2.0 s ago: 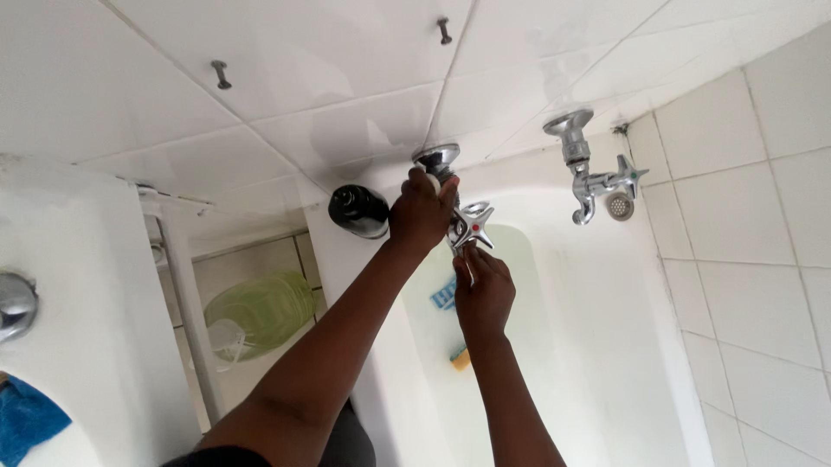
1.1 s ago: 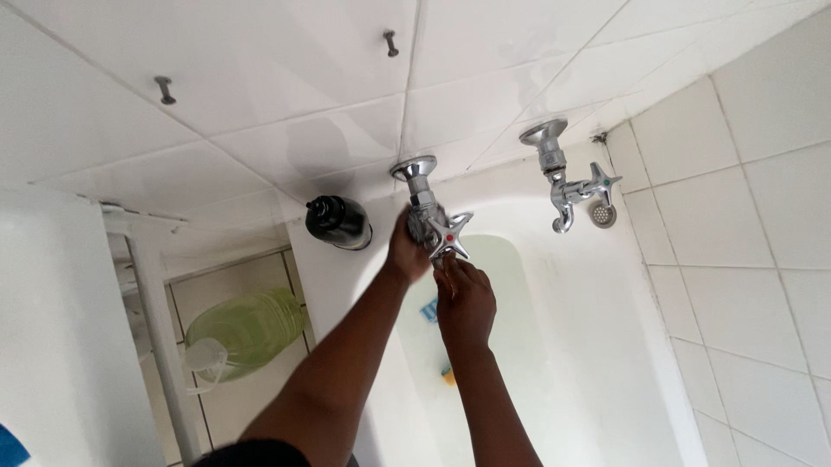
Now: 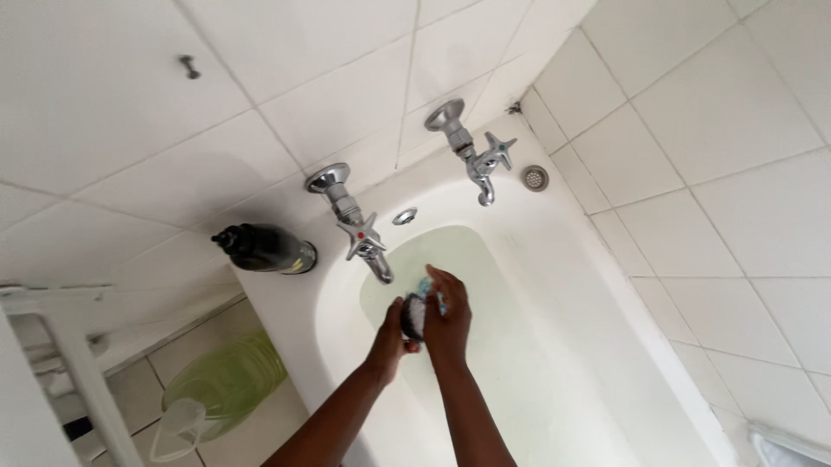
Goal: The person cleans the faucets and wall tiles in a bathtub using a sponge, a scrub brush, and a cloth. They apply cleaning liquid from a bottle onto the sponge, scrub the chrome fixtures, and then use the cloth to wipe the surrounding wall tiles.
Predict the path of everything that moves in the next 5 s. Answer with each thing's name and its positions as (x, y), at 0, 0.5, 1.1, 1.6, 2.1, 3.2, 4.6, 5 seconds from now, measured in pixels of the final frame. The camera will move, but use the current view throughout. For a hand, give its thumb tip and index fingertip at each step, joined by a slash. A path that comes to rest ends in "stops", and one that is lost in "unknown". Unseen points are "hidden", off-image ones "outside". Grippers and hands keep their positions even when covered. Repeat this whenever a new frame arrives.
round scrub brush with dark bristles: (413, 318) (455, 137) (441, 164) (445, 163) (465, 111) (486, 216) (505, 204) (460, 259)
left hand: (398, 299)/(419, 315) (461, 147)/(438, 121) (456, 163)/(438, 141) (459, 166)/(455, 145) (485, 130)/(490, 104) (494, 216)/(469, 209) (455, 252)/(462, 206) (417, 295)/(423, 256)
right hand: (434, 297)/(431, 269) (472, 231)/(494, 182) (485, 227)/(499, 174) (490, 231)/(491, 175) (493, 233)/(492, 175) (496, 241)/(495, 232) (501, 203)/(514, 183) (455, 261)/(468, 244)

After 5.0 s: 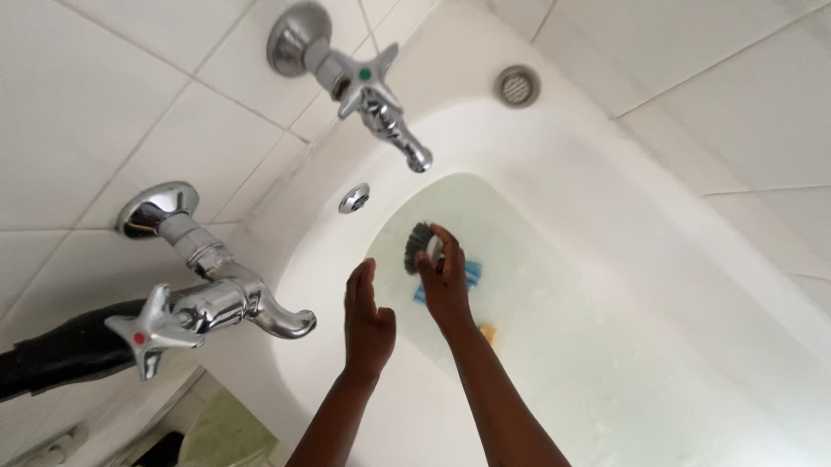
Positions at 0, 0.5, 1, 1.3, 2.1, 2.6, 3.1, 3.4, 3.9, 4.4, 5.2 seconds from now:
round scrub brush with dark bristles: (423, 249) (358, 194) (363, 192) (348, 225) (365, 200) (354, 220) (351, 216) (357, 281) (461, 333) (454, 349) (454, 349)
blue and white striped cloth: (454, 279) (454, 279) (454, 279) (454, 279) (454, 279) (454, 279) (454, 279) (454, 279) (454, 279) (427, 295) (439, 405)
left hand: (376, 315)/(370, 260) (309, 253)/(302, 210) (306, 241)/(306, 209) (313, 248)/(307, 210) (313, 251)/(306, 210) (310, 251)/(303, 210) (312, 254)/(306, 213) (313, 256)/(306, 213) (417, 297)/(436, 274) (424, 328)/(439, 317) (450, 423)/(454, 420)
right hand: (416, 254)/(430, 225) (347, 221)/(366, 191) (350, 214)/(365, 183) (337, 246)/(349, 216) (356, 221)/(374, 188) (351, 227)/(369, 207) (341, 232)/(363, 207) (347, 297)/(360, 267) (455, 360)/(466, 331) (490, 423)/(499, 394) (461, 392)/(437, 382)

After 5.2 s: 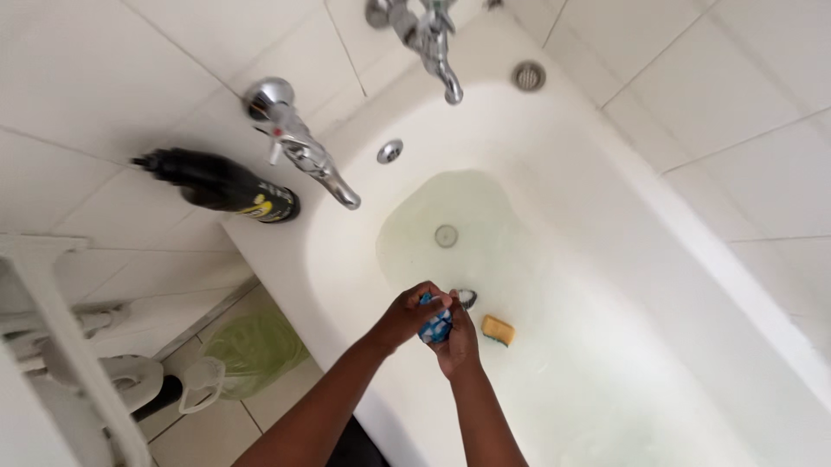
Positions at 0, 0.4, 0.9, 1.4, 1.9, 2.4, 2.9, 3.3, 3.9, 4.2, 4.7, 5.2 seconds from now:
blue and white striped cloth: (435, 320) (457, 321) (434, 339) (287, 160) (320, 181) (308, 149) (349, 204) (285, 142) (306, 139) (336, 191) (400, 211) outside
left hand: (447, 300)/(450, 307) (479, 331)/(464, 337) (430, 296)/(430, 304) (207, 136)/(196, 106) (293, 178)/(283, 166) (306, 166)/(278, 161) (333, 218)/(322, 212) (269, 140)/(259, 140) (288, 152)/(301, 144) (329, 187)/(337, 177) (395, 204)/(412, 204) (417, 28)/outside
right hand: (457, 295)/(437, 296) (484, 315)/(456, 316) (434, 325)/(426, 327) (287, 187)/(307, 156) (329, 196)/(336, 179) (317, 152)/(310, 119) (346, 217)/(348, 202) (319, 217)/(316, 175) (321, 224)/(313, 192) (340, 230)/(336, 196) (405, 229)/(396, 192) (440, 207)/(435, 186)

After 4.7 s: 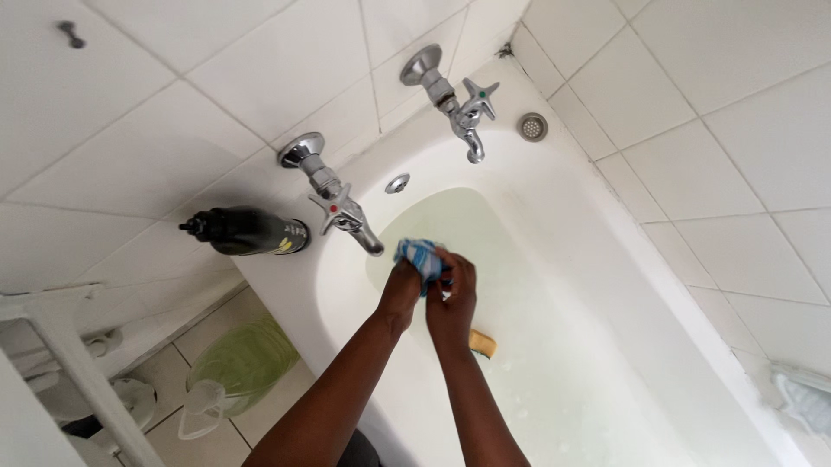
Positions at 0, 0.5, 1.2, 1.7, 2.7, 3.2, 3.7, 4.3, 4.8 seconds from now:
blue and white striped cloth: (422, 259) (465, 65) (455, 105) (446, 121) (467, 118) (485, 149) (443, 282) (435, 289) (444, 329)
left hand: (420, 255)/(433, 252) (457, 98)/(463, 67) (482, 137)/(478, 130) (462, 134)/(471, 124) (482, 136)/(457, 113) (496, 178)/(505, 163) (439, 272)/(438, 270) (428, 299)/(440, 279) (433, 361)/(441, 342)
right hand: (437, 288)/(431, 255) (469, 269)/(467, 250) (474, 243)/(472, 228) (482, 271)/(480, 255) (486, 292)/(483, 276) (492, 305)/(489, 290) (460, 326)/(460, 319) (444, 344)/(448, 318) (449, 368)/(462, 336)

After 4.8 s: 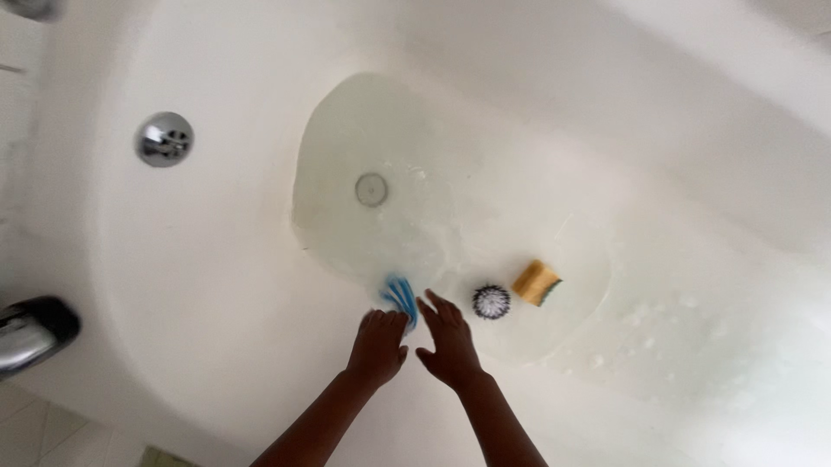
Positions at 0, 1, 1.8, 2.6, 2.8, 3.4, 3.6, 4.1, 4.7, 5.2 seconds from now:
blue and white striped cloth: (400, 298) outside hidden hidden hidden hidden hidden outside outside outside
left hand: (401, 347)/(402, 318) outside unknown
right hand: (421, 351)/(423, 301) outside unknown

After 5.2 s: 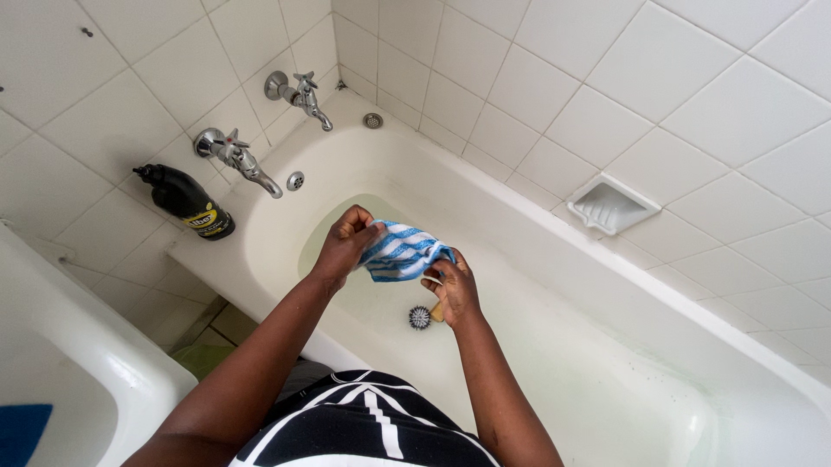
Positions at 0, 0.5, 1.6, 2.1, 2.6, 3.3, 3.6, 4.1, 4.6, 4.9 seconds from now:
blue and white striped cloth: (403, 253) (415, 263) (358, 248) (197, 147) (243, 136) (255, 193) (227, 154) (230, 134) (244, 182) (275, 176)
left hand: (381, 226)/(372, 230) (401, 274)/(394, 267) (349, 242)/(329, 219) (198, 144)/(190, 144) (246, 133)/(236, 127) (232, 192)/(245, 192) (237, 171)/(233, 161) (237, 157)/(227, 131) (261, 186)/(262, 182) (294, 186)/(278, 172)
right hand: (430, 263)/(436, 252) (474, 231)/(452, 228) (390, 233)/(388, 219) (306, 198)/(304, 186) (280, 186)/(275, 177) (281, 196)/(277, 189) (291, 201)/(285, 193) (286, 204)/(283, 200) (299, 212)/(297, 209) (310, 213)/(306, 210)

